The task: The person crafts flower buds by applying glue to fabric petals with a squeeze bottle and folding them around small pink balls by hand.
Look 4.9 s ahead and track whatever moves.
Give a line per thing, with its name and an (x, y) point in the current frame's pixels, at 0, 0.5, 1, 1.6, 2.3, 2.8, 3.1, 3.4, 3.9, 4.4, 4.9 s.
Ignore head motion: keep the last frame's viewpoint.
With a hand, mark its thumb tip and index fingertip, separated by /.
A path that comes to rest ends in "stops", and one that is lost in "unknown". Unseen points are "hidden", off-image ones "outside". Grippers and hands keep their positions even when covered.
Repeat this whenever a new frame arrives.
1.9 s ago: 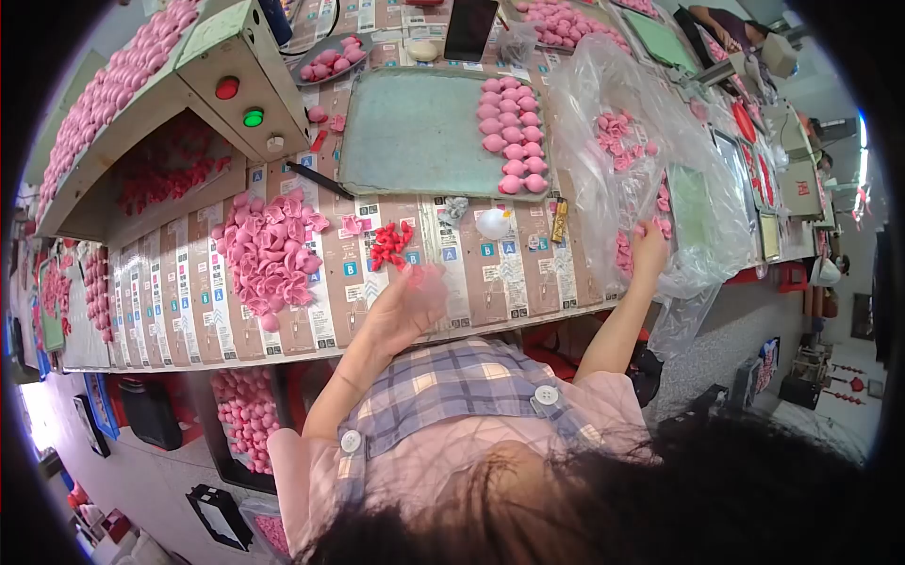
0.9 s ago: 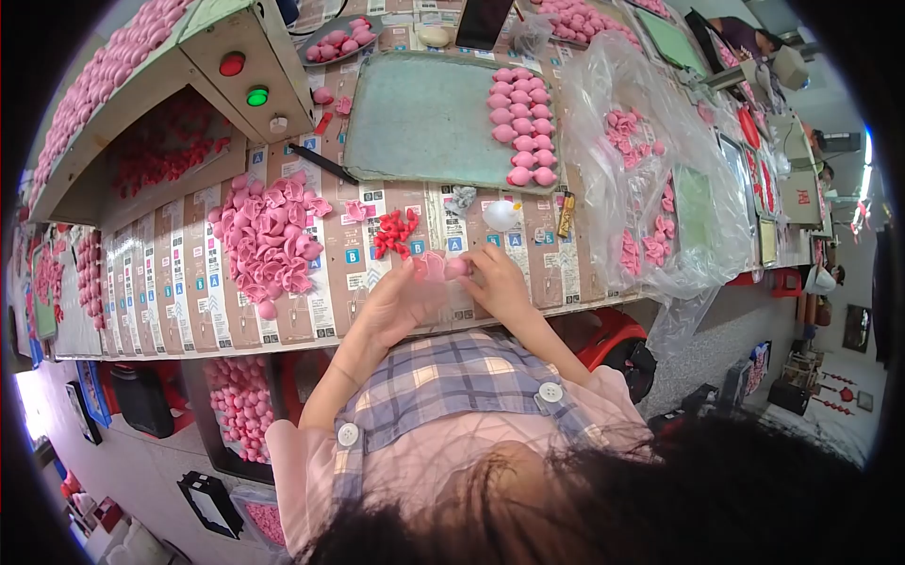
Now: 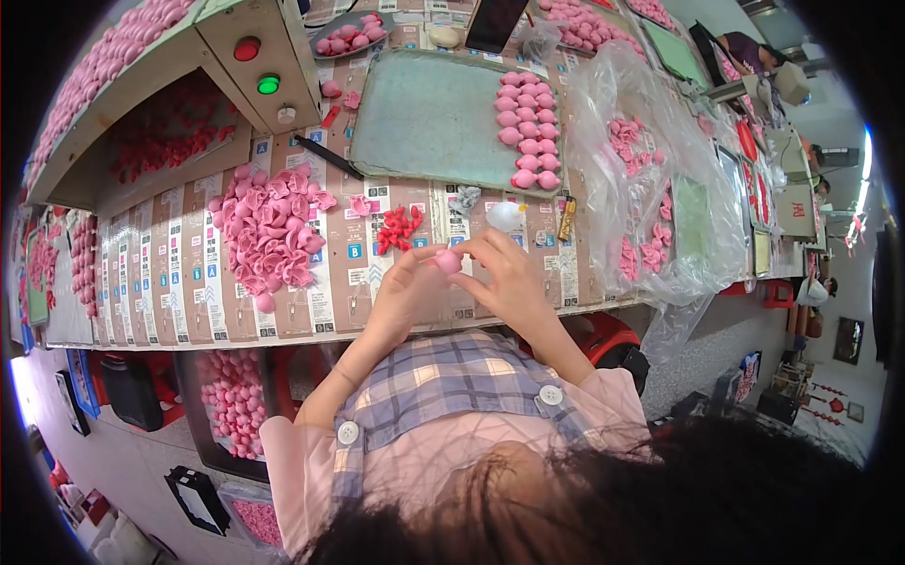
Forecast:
small pink bud ball: (448, 261) (445, 274) (442, 292) (443, 296) (448, 297) (451, 302) (451, 305) (449, 306) (451, 303) (461, 285) (457, 273)
left hand: (436, 268)/(443, 249) (442, 279)/(438, 238) (436, 290)/(445, 242) (428, 294)/(452, 253) (454, 297)/(450, 240) (450, 304)/(456, 247) (448, 304)/(458, 253) (446, 305)/(458, 256) (450, 307)/(454, 252) (458, 312)/(441, 238) (454, 298)/(444, 264)
right hand: (457, 276)/(464, 252) (451, 290)/(454, 253) (443, 309)/(443, 275) (442, 313)/(443, 281) (441, 313)/(445, 280) (442, 317)/(447, 288) (441, 318)/(448, 287) (440, 318)/(445, 289) (443, 317)/(448, 287) (459, 300)/(462, 266) (461, 288)/(449, 260)

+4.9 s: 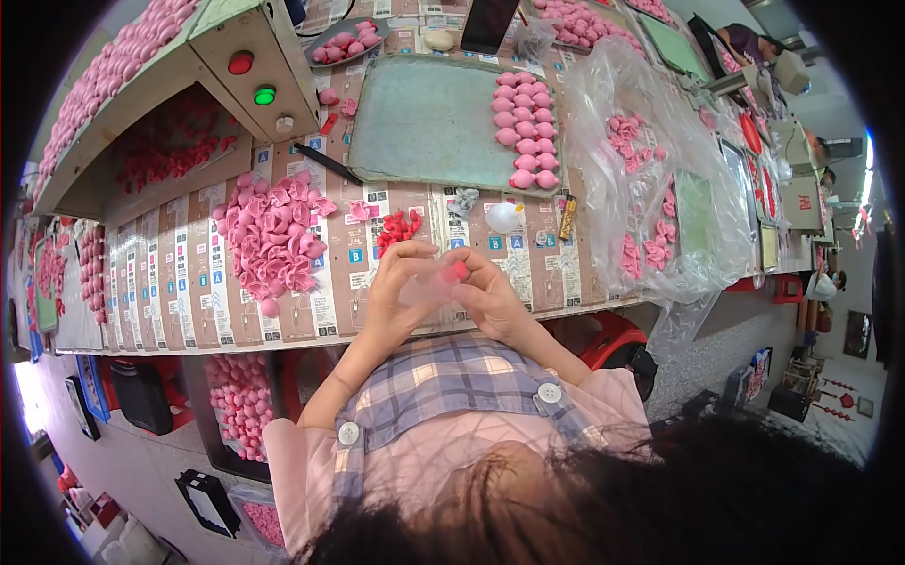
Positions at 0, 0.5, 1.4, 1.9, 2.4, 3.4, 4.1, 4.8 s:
small pink bud ball: (451, 275) (450, 280) (458, 277) (453, 274) (449, 278) (509, 152) stops
pink fabric petal: (363, 212) (363, 212) (363, 212) (363, 212) (363, 212) (363, 212) (362, 213) (382, 243)
left hand: (449, 300)/(438, 266) (445, 296)/(439, 276) (451, 297)/(446, 277) (450, 298)/(440, 273) (444, 297)/(442, 268) (336, 227)/(330, 217) (362, 214)/(355, 207) (383, 241)/(387, 223)
right hand: (455, 290)/(443, 262) (445, 296)/(438, 272) (455, 295)/(445, 278) (449, 291)/(441, 272) (444, 299)/(440, 269) (512, 156)/(512, 138) (535, 136)/(543, 119) (434, 227)/(432, 215)

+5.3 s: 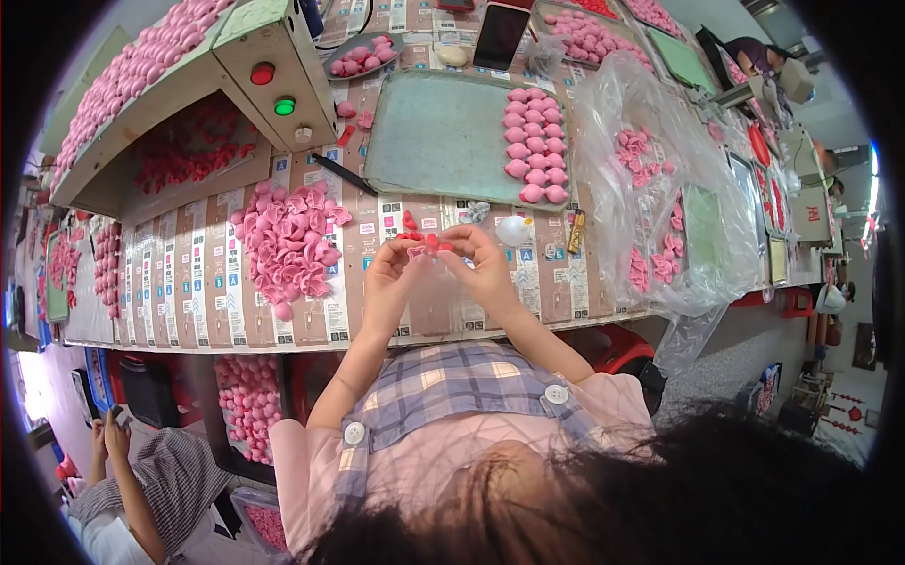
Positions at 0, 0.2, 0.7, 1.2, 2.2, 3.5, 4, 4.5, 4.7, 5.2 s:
white squeeze glue bottle: (513, 230) (513, 230) (513, 230) (513, 230) (513, 230) (508, 262) stops
pink fabric petal: (421, 251) (421, 250) (422, 254) (433, 260) (425, 258) (438, 271) stops
small red fabric piece: (434, 243) (431, 247) (433, 250) (441, 257) (420, 266) hidden hidden hidden hidden hidden
left hand: (423, 256)/(420, 246) (427, 256)/(423, 246) (425, 259)/(421, 244) (430, 268)/(429, 252) (430, 269)/(424, 235) (421, 270)/(439, 258) (428, 277)/(439, 259) (428, 283)/(436, 258) (424, 276)/(435, 257) (417, 265)/(435, 261)
right hand: (445, 254)/(443, 239) (443, 260)/(438, 246) (441, 263)/(436, 251) (448, 263)/(437, 245) (487, 263)/(488, 265) (481, 279)/(519, 242) (468, 271)/(505, 241) (472, 273)/(505, 246) (477, 273)/(513, 243) (483, 272)/(513, 242)

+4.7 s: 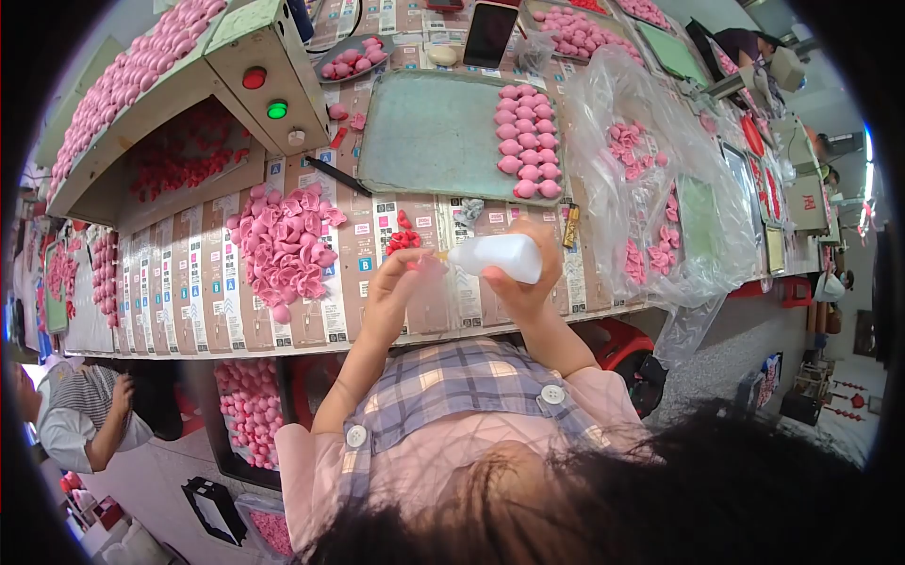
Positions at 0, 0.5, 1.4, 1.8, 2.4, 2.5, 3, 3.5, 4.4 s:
white squeeze glue bottle: (498, 257) (498, 254) (501, 266) (494, 266) (534, 215) (521, 218) (503, 224) stops
pink fabric petal: (428, 264) (431, 268) (424, 263) (423, 262) (407, 258) (410, 260) (399, 253) (396, 253) (431, 266)
left hand: (419, 273)/(430, 254) (411, 263)/(430, 258) (401, 262)/(418, 249) (409, 263)/(419, 248) (385, 256)/(407, 244) (393, 258)/(411, 244) (379, 251)/(390, 236) (377, 251)/(391, 237) (419, 266)/(427, 251)
right hand: (471, 267)/(506, 236) (477, 266)/(507, 235) (475, 278)/(506, 246) (467, 279)/(495, 253) (523, 226)/(537, 206) (512, 230)/(525, 204) (591, 220)/(607, 205) (665, 225)/(668, 223) (493, 277)/(498, 257)

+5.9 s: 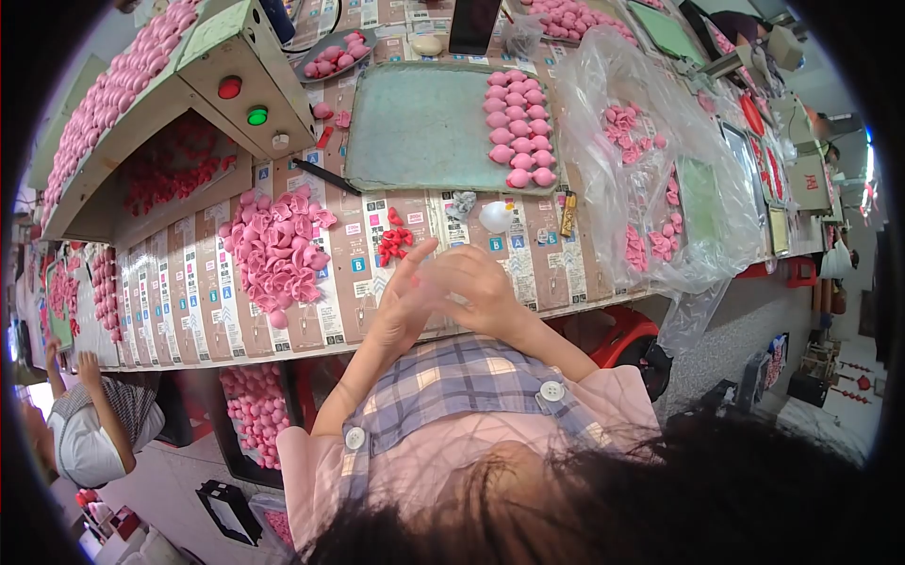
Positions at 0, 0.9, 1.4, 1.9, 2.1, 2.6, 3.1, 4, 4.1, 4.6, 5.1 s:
small pink bud ball: (430, 285) (432, 288) (450, 274) (449, 273) (445, 270) hidden hidden hidden hidden (496, 170) (496, 170)
left hand: (427, 291)/(431, 243) (435, 294)/(431, 241) (454, 308)/(430, 255) (445, 295)/(436, 269) (442, 288)/(431, 263) (467, 554)/(511, 531) (479, 539)/(497, 520) outside/(426, 535) (349, 336)/(355, 307) (307, 254)/(307, 244) (396, 247)/(393, 225)
right hand: (432, 304)/(427, 277) (432, 306)/(432, 280) (450, 294)/(438, 265) (449, 287)/(436, 268) (446, 279)/(436, 255) (498, 169)/(499, 157) (478, 197)/(491, 186) (410, 272)/(409, 262) (416, 275)/(417, 264) (427, 286)/(431, 274) (411, 290)/(406, 271)

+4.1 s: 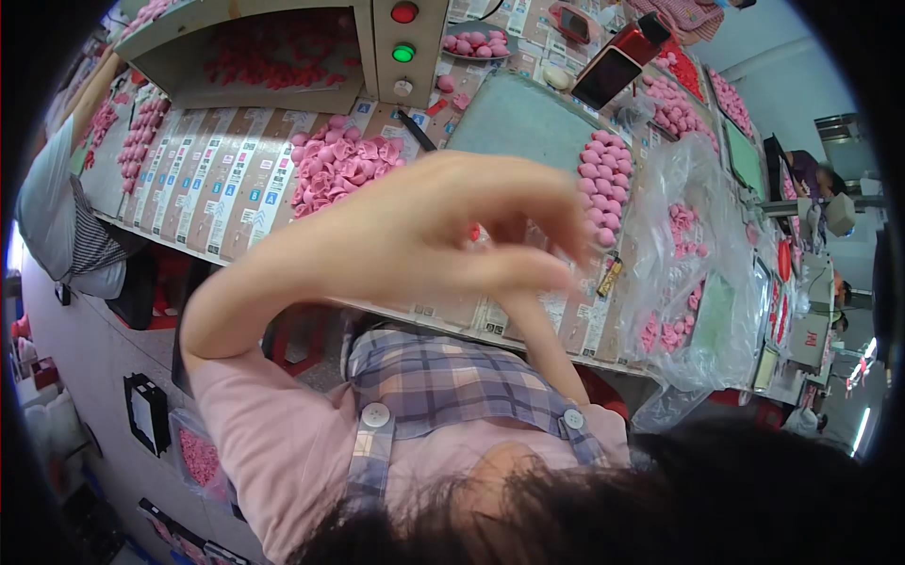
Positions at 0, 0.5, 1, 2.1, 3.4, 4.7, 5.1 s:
white squeeze glue bottle: (560, 251) (560, 251) (560, 251) (560, 251) (561, 252) (565, 274) (566, 276)
pink fabric petal: hidden hidden (469, 227) (490, 256) (487, 259) (490, 264) (483, 263)
small red fabric piece: hidden (488, 277) hidden (500, 261) (477, 262) hidden hidden
left hand: (566, 279)/(556, 260) (383, 200)/(388, 192) (477, 235)/(481, 215) (485, 267)/(494, 248) (481, 267)/(488, 241) (482, 270)/(492, 253) (480, 278)/(486, 252)
right hand: (473, 269)/(478, 260) (484, 283)/(490, 274) (478, 279)/(483, 260) (503, 269)/(500, 252) (552, 257)/(571, 240) (537, 274)/(573, 261) (539, 276)/(573, 261)

